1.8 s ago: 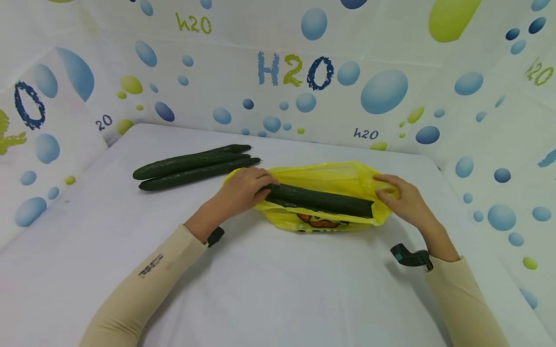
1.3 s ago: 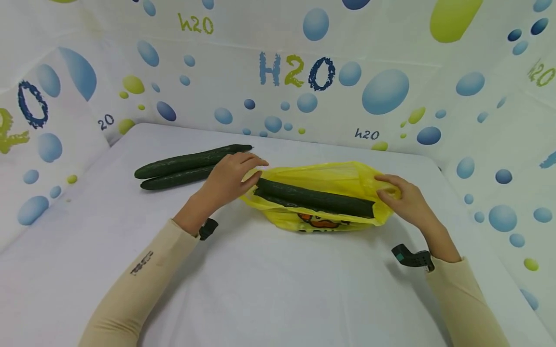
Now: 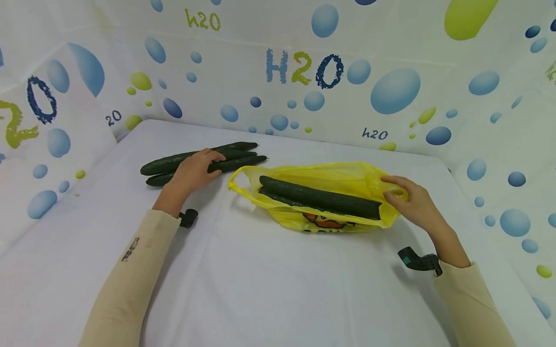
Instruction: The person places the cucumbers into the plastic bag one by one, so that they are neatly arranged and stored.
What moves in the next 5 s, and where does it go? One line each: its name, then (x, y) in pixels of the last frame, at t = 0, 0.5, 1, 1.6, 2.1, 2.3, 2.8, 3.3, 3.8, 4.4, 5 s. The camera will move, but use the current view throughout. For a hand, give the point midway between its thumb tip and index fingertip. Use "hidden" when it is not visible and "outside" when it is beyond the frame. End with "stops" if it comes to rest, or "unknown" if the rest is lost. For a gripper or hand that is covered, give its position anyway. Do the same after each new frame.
long dark green cucumber: (207, 170) (207, 169) (206, 174) (209, 176) (211, 174) (214, 171) (222, 160) (231, 152) (247, 149) (271, 150) (310, 160)
left hand: (216, 166) (216, 170) (218, 172) (217, 175) (219, 173) (221, 170) (227, 158) (233, 151) (246, 151) (266, 153) (301, 161)

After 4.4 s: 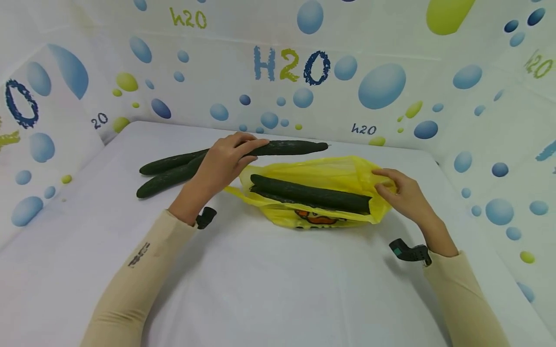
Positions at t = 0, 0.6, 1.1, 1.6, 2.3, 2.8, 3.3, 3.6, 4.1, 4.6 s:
long dark green cucumber: (258, 148) (296, 157) (330, 165) (353, 180) (340, 178) (325, 176) (319, 176) (317, 177) (316, 180) (315, 183)
left hand: (255, 152) (290, 159) (321, 168) (342, 182) (332, 178) (319, 176) (316, 175) (315, 178) (314, 180) (310, 180)

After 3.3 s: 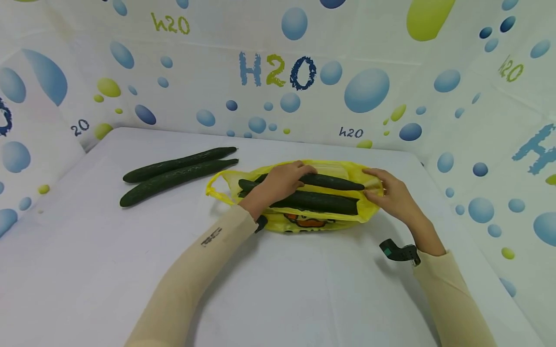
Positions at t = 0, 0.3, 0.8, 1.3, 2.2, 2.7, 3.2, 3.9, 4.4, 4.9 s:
left hand: (304, 179) (303, 181) (303, 184) (299, 183) (292, 188) (280, 187) (259, 179) (204, 157) (195, 166) (181, 172)

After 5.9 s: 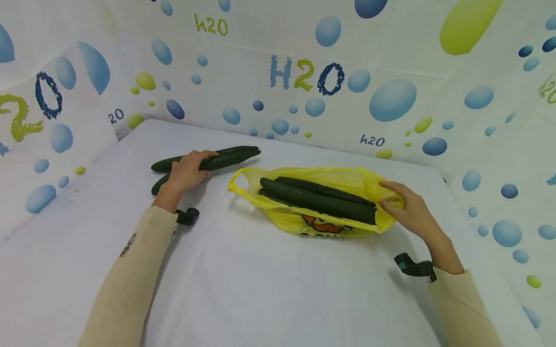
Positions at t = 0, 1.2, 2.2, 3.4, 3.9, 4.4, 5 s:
thick curved dark green cucumber: (206, 164) (222, 150) (251, 143) (331, 165) (368, 182) (378, 194) (366, 190)
left hand: (207, 164) (220, 148) (244, 145) (320, 166) (352, 181) (360, 191) (351, 188)

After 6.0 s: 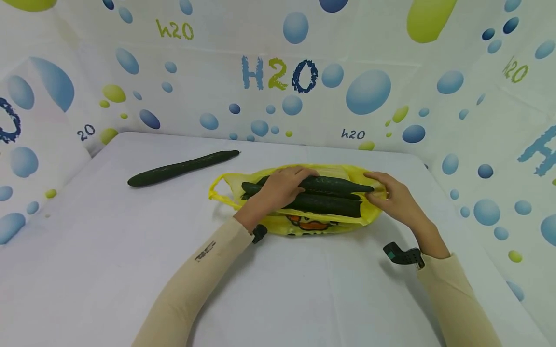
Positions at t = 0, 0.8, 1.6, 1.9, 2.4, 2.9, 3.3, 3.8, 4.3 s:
left hand: (304, 182) (305, 185) (295, 185) (288, 188) (276, 192) (261, 188) (236, 165) (209, 156) (182, 162)

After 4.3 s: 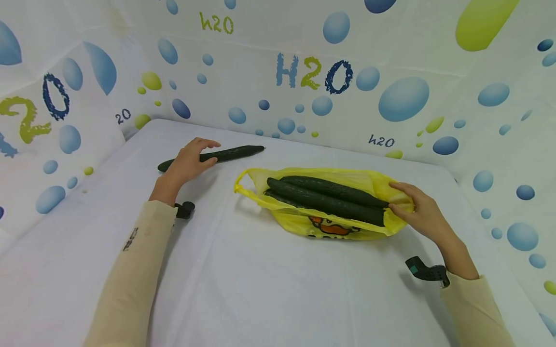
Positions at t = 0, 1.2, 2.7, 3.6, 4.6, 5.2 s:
slender dark green cucumber: (210, 157) (211, 160) (217, 145) (229, 137) (259, 145) (286, 162)
left hand: (211, 153) (198, 162) (204, 146) (216, 139) (244, 147) (271, 164)

